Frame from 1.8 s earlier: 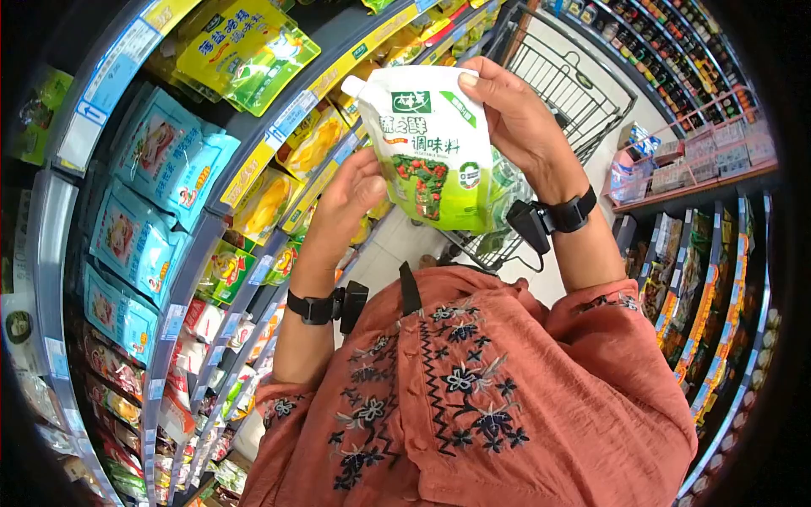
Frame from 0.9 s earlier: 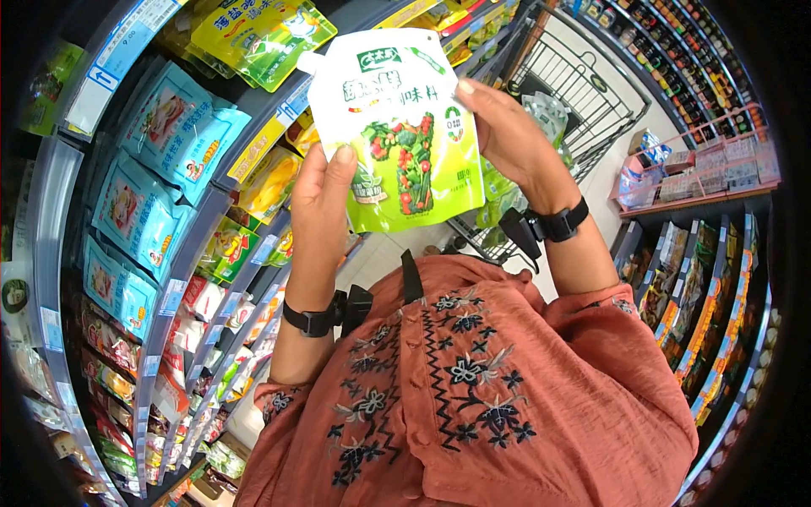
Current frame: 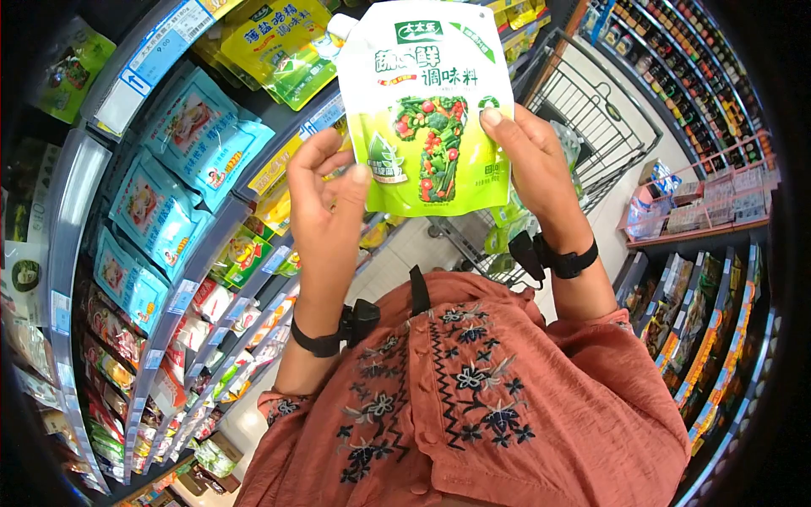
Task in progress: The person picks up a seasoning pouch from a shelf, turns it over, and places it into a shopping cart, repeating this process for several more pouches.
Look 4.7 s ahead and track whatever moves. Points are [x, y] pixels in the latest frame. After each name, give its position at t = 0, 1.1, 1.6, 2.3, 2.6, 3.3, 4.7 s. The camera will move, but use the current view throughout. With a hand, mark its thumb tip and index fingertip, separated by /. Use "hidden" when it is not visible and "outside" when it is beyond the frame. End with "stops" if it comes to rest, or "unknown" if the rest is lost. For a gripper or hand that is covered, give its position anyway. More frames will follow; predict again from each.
green and white spouted seasoning pouch: [426, 112] [336, 149] [338, 162] [345, 164] [348, 162] [355, 157] [388, 158]
left hand: [359, 165]/[336, 135] [253, 186]/[309, 139] [256, 195]/[310, 151] [271, 190]/[313, 155] [275, 187]/[319, 153] [291, 175]/[336, 146] [325, 162]/[364, 146]
right hand: [486, 116]/[462, 116] [453, 129]/[439, 113] [418, 144]/[402, 150] [425, 143]/[414, 153] [424, 143]/[414, 152] [433, 137]/[418, 142] [431, 164]/[414, 157]

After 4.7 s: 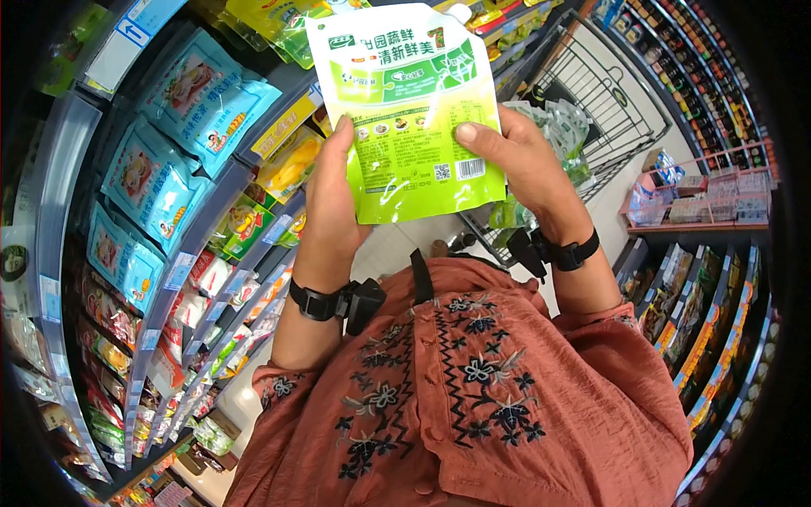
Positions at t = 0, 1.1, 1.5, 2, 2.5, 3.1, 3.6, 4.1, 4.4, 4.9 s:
green and white spouted seasoning pouch: [412, 117] [498, 100] [489, 87] [480, 86] [489, 86] [470, 58] [600, 42] [547, 43] [498, 39] [426, 32]
left hand: [343, 118]/[384, 105] [459, 108]/[474, 103] [436, 93]/[460, 91] [481, 128]/[460, 99] [487, 132]/[472, 104] [478, 113]/[454, 80] [565, 162]/[572, 72] [504, 74]/[457, 29] [475, 93]/[415, 35] [411, 106]/[365, 52]
right hand: [462, 125]/[439, 118] [545, 115]/[517, 104] [538, 109]/[509, 95] [534, 114]/[505, 97] [543, 117]/[514, 101] [575, 125]/[555, 101] [577, 163]/[558, 51] [584, 93]/[529, 44] [555, 87]/[490, 44] [495, 92]/[452, 59]

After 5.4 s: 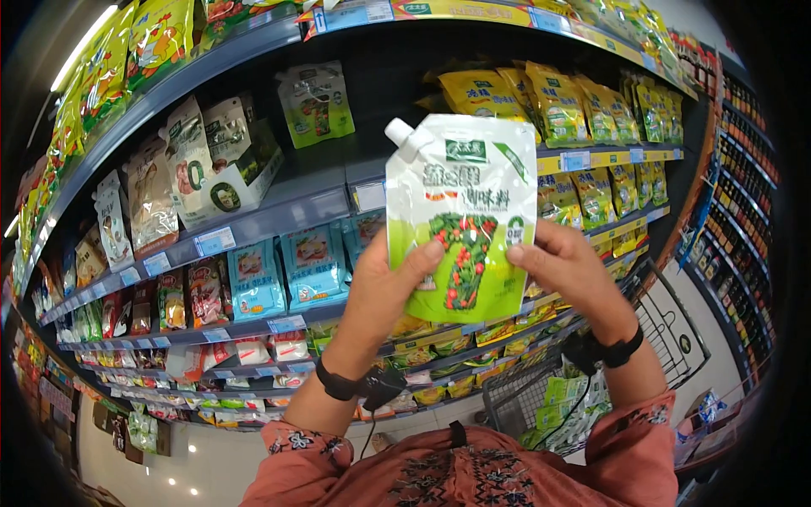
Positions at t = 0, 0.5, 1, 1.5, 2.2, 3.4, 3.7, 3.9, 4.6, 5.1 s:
green and white spouted seasoning pouch: [461, 218] [385, 129] [347, 112] [333, 111] [324, 110] [318, 108] stops
left hand: [435, 243]/[431, 220] [336, 133]/[346, 120] [295, 172]/[278, 151] [290, 184]/[279, 161] [294, 196]/[281, 168] [295, 197]/[284, 171] [292, 194]/[287, 173] [289, 205]/[280, 180] [454, 365]/[462, 353] [494, 372]/[493, 370]
right hand: [513, 251]/[496, 237] [432, 114]/[429, 132] [369, 98]/[370, 104] [346, 104]/[349, 111] [334, 105]/[335, 110] [340, 64]/[336, 68] [342, 60]/[336, 65] [343, 64]/[337, 69] [581, 333]/[573, 334] [581, 402]/[577, 404]

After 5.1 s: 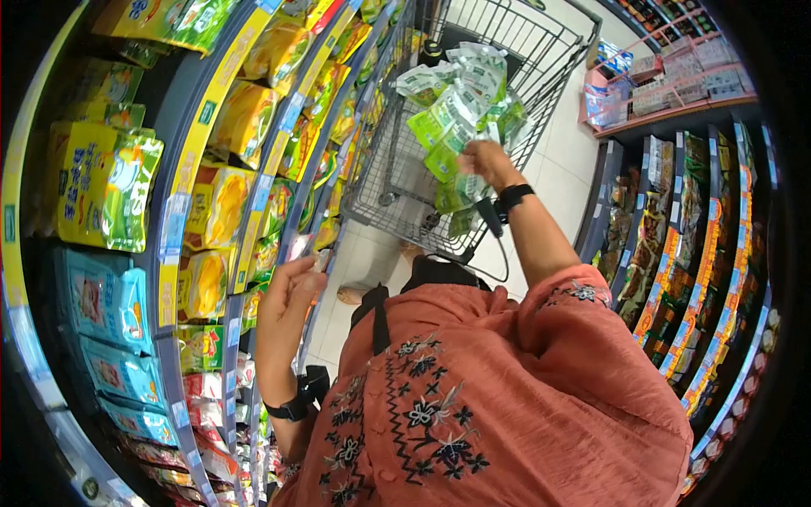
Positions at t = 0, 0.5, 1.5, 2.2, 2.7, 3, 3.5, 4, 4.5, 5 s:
green and white spouted seasoning pouch: [451, 155] [451, 155] [453, 153] [365, 185] [239, 287] [206, 317] [186, 299] [188, 295] [195, 296] [201, 295]
left hand: [311, 278]/[312, 262] [328, 250]/[330, 243] [343, 251]/[346, 249] [369, 257]/[320, 191] [235, 330]/[236, 290] [191, 348]/[195, 304] [195, 361]/[195, 313] [203, 357]/[202, 320] [204, 359]/[204, 322] [189, 341]/[197, 303]
right hand: [468, 143]/[464, 145] [449, 119]/[450, 121] [467, 143]/[472, 144] [393, 182]/[377, 180] [252, 276]/[258, 235] [239, 357]/[227, 308] [218, 331]/[208, 295] [222, 342]/[212, 291] [227, 333]/[216, 286] [225, 338]/[218, 298]

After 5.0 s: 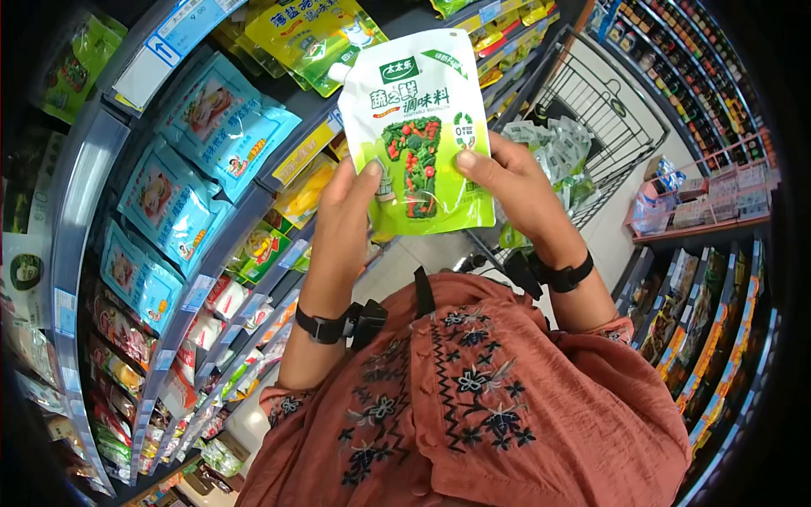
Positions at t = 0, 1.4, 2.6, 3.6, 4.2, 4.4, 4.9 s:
green and white spouted seasoning pouch: [419, 134] [344, 151] [94, 34] hidden [54, 72] [54, 71] hidden
left hand: [375, 163]/[390, 147] [347, 166]/[428, 159] [34, 150]/[76, 122] [46, 315]/[39, 285] [57, 295]/[52, 270] [56, 297]/[53, 271] [61, 274]/[52, 256]
right hand: [459, 157]/[437, 143] [442, 301]/[396, 274] outside/[191, 28] unknown

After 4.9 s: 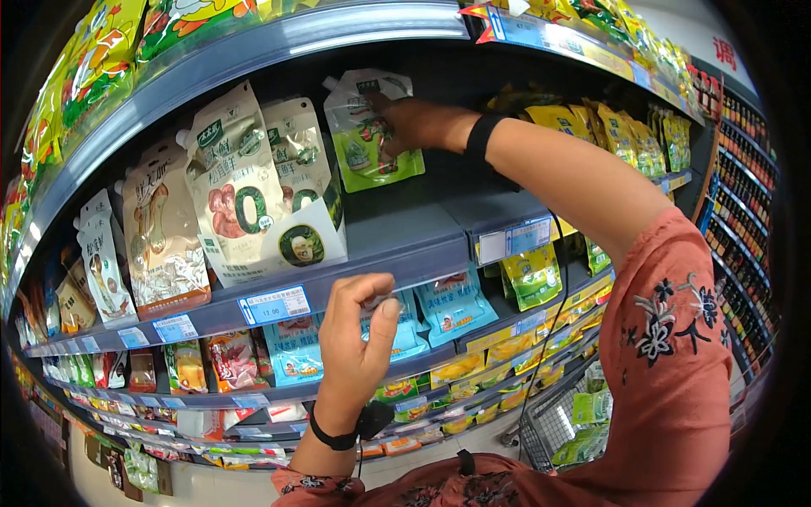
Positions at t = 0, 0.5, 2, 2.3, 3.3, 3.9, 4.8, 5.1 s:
green and white spouted seasoning pouch: hidden hidden [594, 438] [594, 438] [598, 437] [612, 411] [541, 408] [525, 405]
left hand: [393, 302]/[386, 282] [390, 307]/[382, 287] [521, 416]/[517, 411] [546, 410]/[539, 408] [565, 419]/[555, 417] [574, 416]/[567, 411] [522, 390]/[528, 390] [501, 388]/[507, 389]
right hand: [385, 152]/[364, 92] [372, 154]/[356, 97] [639, 373]/[633, 373] [601, 440]/[597, 444] [587, 448]/[581, 451] [613, 419]/[607, 423] [604, 368]/[578, 366] [543, 409]/[527, 406]

